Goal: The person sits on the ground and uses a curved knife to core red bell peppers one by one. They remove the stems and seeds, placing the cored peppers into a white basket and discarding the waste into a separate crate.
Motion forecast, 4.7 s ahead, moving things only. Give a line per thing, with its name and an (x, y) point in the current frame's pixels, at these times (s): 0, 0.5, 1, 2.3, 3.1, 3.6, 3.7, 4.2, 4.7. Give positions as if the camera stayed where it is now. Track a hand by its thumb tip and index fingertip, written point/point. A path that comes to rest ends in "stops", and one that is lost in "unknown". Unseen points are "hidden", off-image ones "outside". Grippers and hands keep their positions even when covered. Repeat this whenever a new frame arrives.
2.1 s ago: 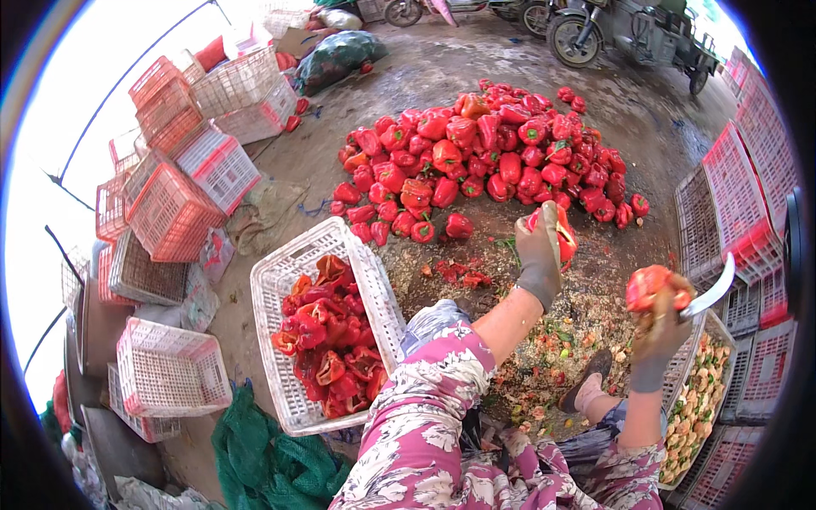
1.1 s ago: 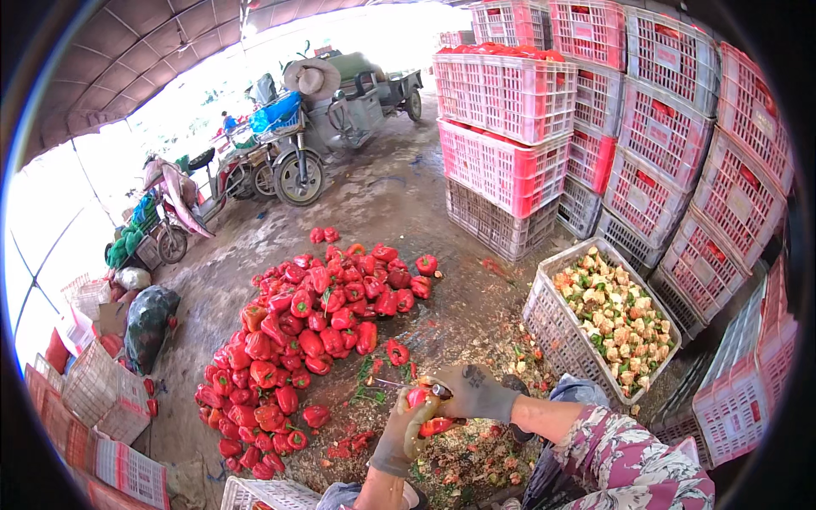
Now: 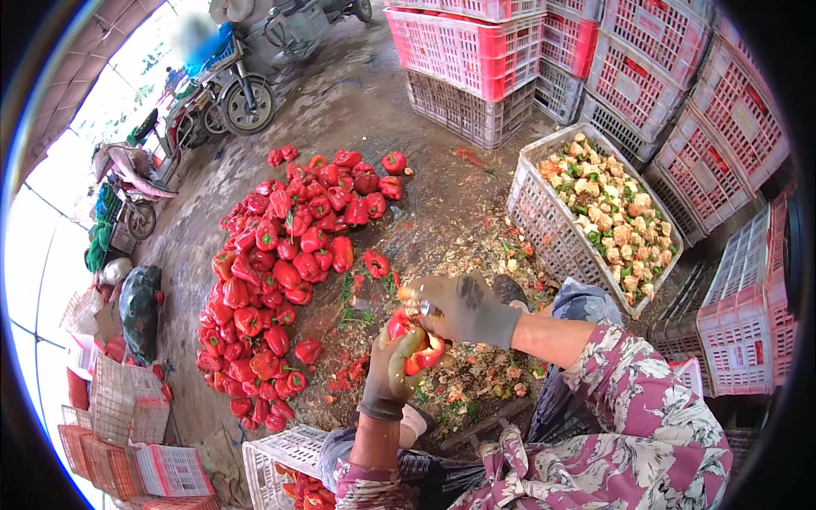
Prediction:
curved knife: (411, 307) (507, 188) (402, 295) (472, 198) (504, 216) (489, 213) (489, 217) (482, 235) (418, 285)
split red bell pepper: (416, 342) (417, 340) (430, 332) hidden hidden hidden hidden hidden hidden
large red-orange bell pepper: (342, 254) (342, 254) (342, 254) (342, 254) (342, 254) (350, 260) (352, 263) (357, 287) (372, 282)
left hand: (421, 355)/(422, 332) (426, 356)/(422, 335) (447, 343)/(441, 315) (289, 480)/(273, 476) (348, 270)/(334, 254) (358, 269)/(347, 254) (362, 276)/(350, 259) (364, 286)/(343, 281) (397, 289)/(352, 266)
right hand: (419, 318)/(410, 293) (501, 212)/(511, 190) (436, 322)/(431, 292) (463, 253)/(453, 254) (482, 261)/(477, 260) (468, 255)/(466, 252) (468, 260)/(466, 257) (462, 278)/(460, 275) (429, 314)/(425, 299)

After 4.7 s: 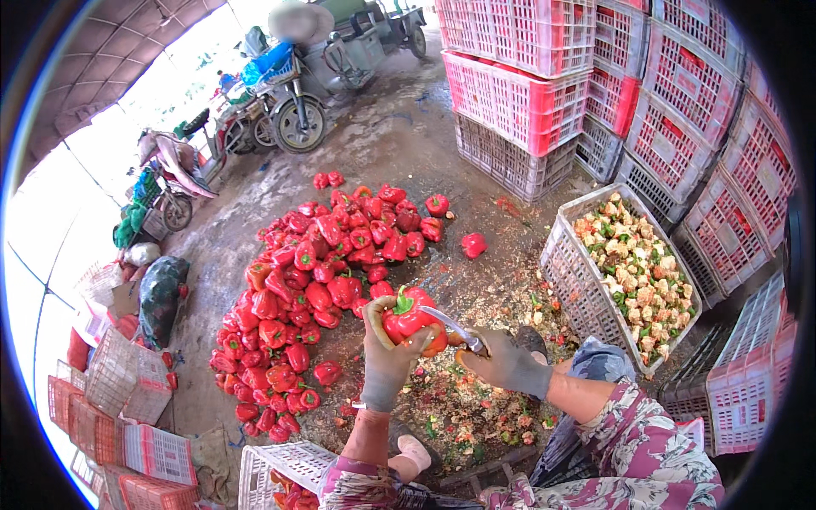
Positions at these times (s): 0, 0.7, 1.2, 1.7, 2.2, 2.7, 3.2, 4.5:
curved knife: (453, 328) (456, 368) (432, 333) (480, 300) (448, 325) (501, 277) (438, 269) (429, 341)
large red-orange bell pepper: (413, 320) (395, 340) (436, 377) (451, 385) (433, 367) (392, 355) (372, 348) (434, 384)
left hand: (434, 329)/(394, 303) (396, 336)/(356, 325) (444, 370)/(415, 346) (438, 377)/(428, 352) (411, 340)/(407, 336) (311, 349)/(326, 333) (329, 342)/(337, 339) (442, 376)/(438, 354)
right hand: (459, 356)/(457, 342) (479, 389)/(479, 373) (446, 378)/(436, 332) (472, 361)/(456, 342) (451, 373)/(454, 347) (469, 320)/(473, 321) (433, 320)/(420, 310) (448, 369)/(444, 342)

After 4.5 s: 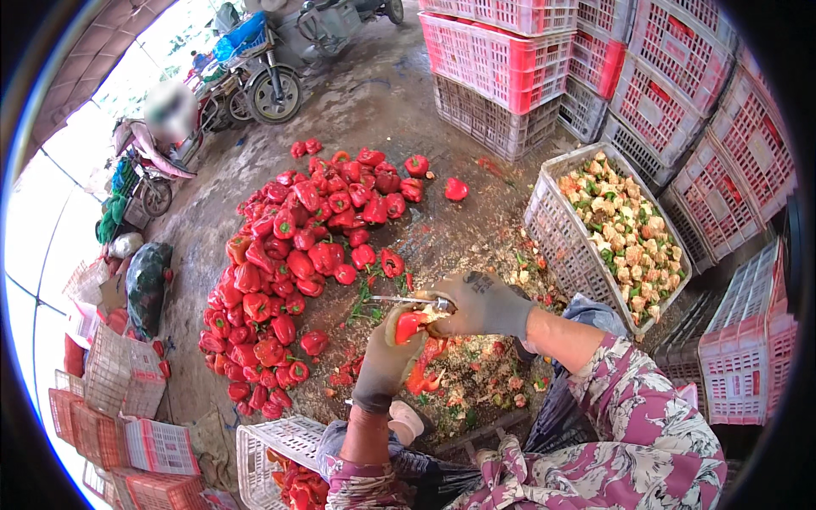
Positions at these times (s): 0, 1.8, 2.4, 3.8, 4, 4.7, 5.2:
curved knife: (411, 300) (656, 196) (486, 214) (355, 261) (350, 289) (398, 303) (419, 328)
red bell pepper: (455, 190) (455, 190) (455, 190) (353, 282) (356, 319) (346, 314) (323, 309)
left hand: (426, 336)/(421, 313) (273, 474)/(259, 464) (321, 316)/(323, 312) (357, 305)/(328, 291) (375, 339)/(340, 308) (369, 328)/(328, 307) (329, 315)/(301, 308)
right hand: (431, 328)/(426, 300) (634, 203)/(644, 184) (487, 230)/(495, 226) (372, 299)/(354, 282) (378, 337)/(351, 296) (414, 333)/(409, 301) (433, 336)/(433, 317)

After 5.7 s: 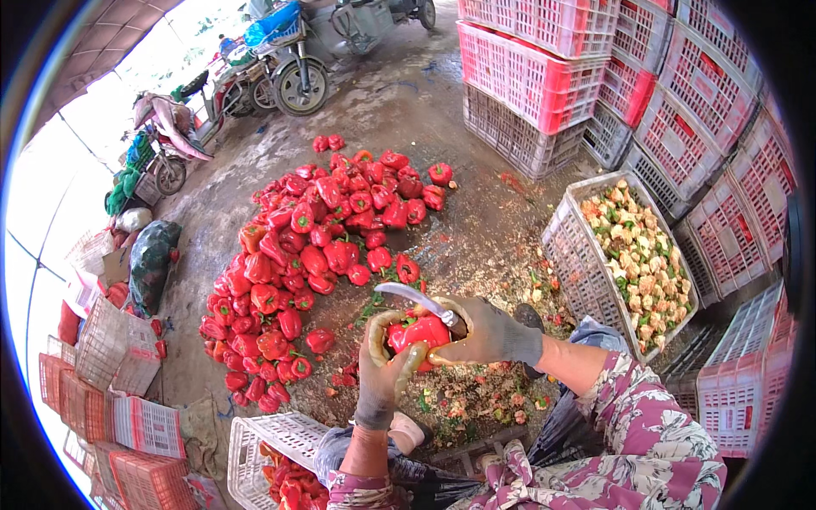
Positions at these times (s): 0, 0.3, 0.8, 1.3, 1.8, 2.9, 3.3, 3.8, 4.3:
curved knife: (418, 298) (440, 287) (420, 296) (454, 258) (493, 295) (406, 318) (428, 284) (405, 313) (447, 276)
red bell pepper: (418, 337) (430, 345) (421, 338) (421, 336) (353, 331) (415, 355) (437, 347) (444, 346) (462, 342)
left hand: (422, 345)/(402, 317) (425, 354)/(413, 321) (435, 334)/(412, 308) (405, 327)/(402, 307) (337, 304)/(346, 307) (434, 338)/(440, 326) (434, 341)/(443, 316) (436, 331)/(447, 327) (440, 313)/(464, 315)
right hand: (431, 356)/(419, 314) (444, 345)/(431, 318) (428, 340)/(425, 317) (441, 323)/(430, 306) (439, 314)/(433, 303) (428, 341)/(419, 309) (442, 330)/(437, 311) (447, 335)/(433, 312) (459, 317)/(457, 295)

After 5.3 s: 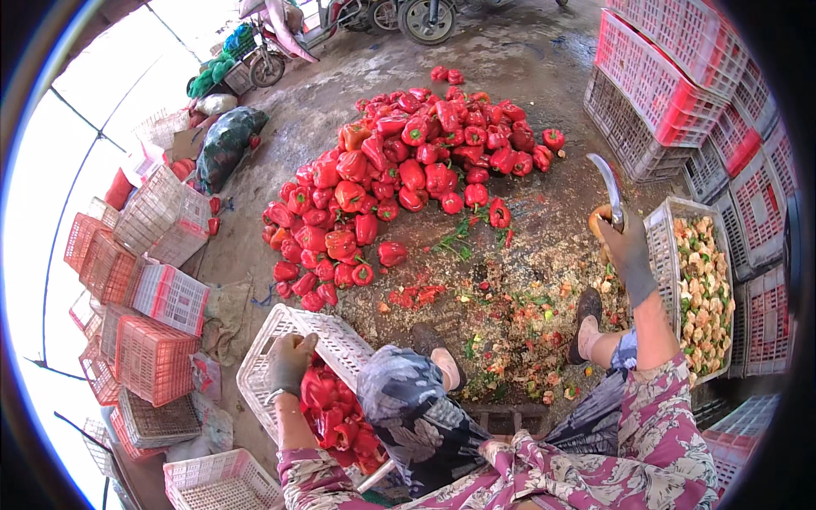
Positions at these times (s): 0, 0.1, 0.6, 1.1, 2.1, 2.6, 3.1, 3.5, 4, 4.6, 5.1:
curved knife: (609, 187) (602, 193) (578, 202) (562, 217) (539, 264) (541, 232) (566, 228) (576, 227) (577, 232) (514, 227) (342, 196)
dark red bell pepper: (393, 254) (393, 254) (393, 254) (427, 239) (528, 224) (535, 251) (554, 273) (559, 275) (540, 266) (401, 259) (332, 282)
left hand: (318, 332)/(305, 334) (337, 313)/(324, 313) (395, 258)/(381, 266) (436, 248)/(417, 240) (529, 244)/(504, 210) (530, 264)/(513, 234) (546, 292)/(540, 253) (556, 283)/(546, 255) (542, 245)/(528, 238) (396, 219)/(408, 221) (304, 265)/(355, 232)
right hand: (600, 219)/(598, 218) (589, 225)/(585, 225) (568, 231)/(567, 230) (548, 246)/(551, 244) (539, 292)/(545, 274) (541, 277)/(544, 233) (556, 289)/(552, 255) (559, 285)/(554, 255) (554, 284)/(553, 247) (479, 276)/(470, 241) (348, 257)/(340, 201)

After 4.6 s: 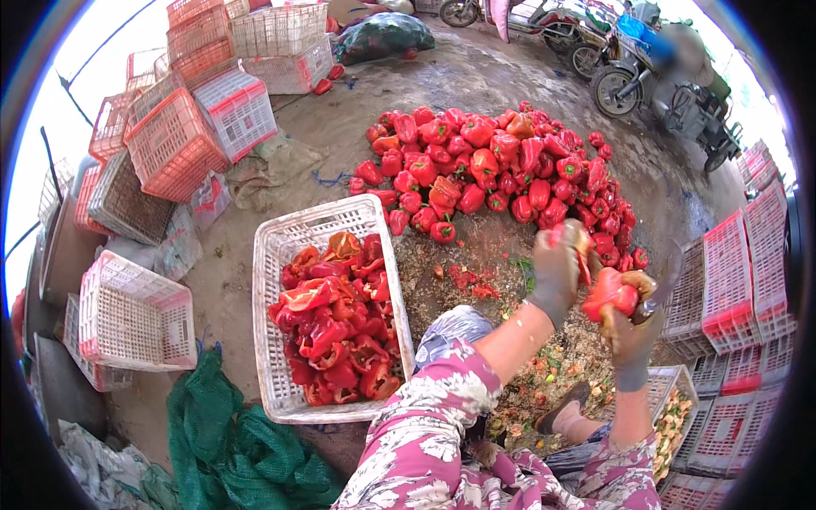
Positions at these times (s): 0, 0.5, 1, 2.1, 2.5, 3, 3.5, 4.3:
curved knife: (657, 291) (611, 182) (606, 288) (641, 315) (615, 311) (617, 315) (617, 315) (708, 399)
dark red bell pepper: (573, 251) (537, 226) (593, 318) (612, 343) (599, 333) (604, 343) (601, 346) hidden
left hand: (577, 221)/(572, 228) (500, 189)/(559, 205) (603, 323)/(605, 295) (623, 357)/(627, 340) (596, 345)/(615, 338) (617, 335)/(615, 337) (619, 335)/(615, 336) (364, 246)/(355, 242)
right hand: (612, 304)/(623, 278) (582, 221)/(599, 181) (592, 330)/(607, 306) (621, 342)/(616, 340) (603, 342)/(607, 329) (614, 339)/(630, 323) (613, 337)/(619, 332) (700, 392)/(690, 388)

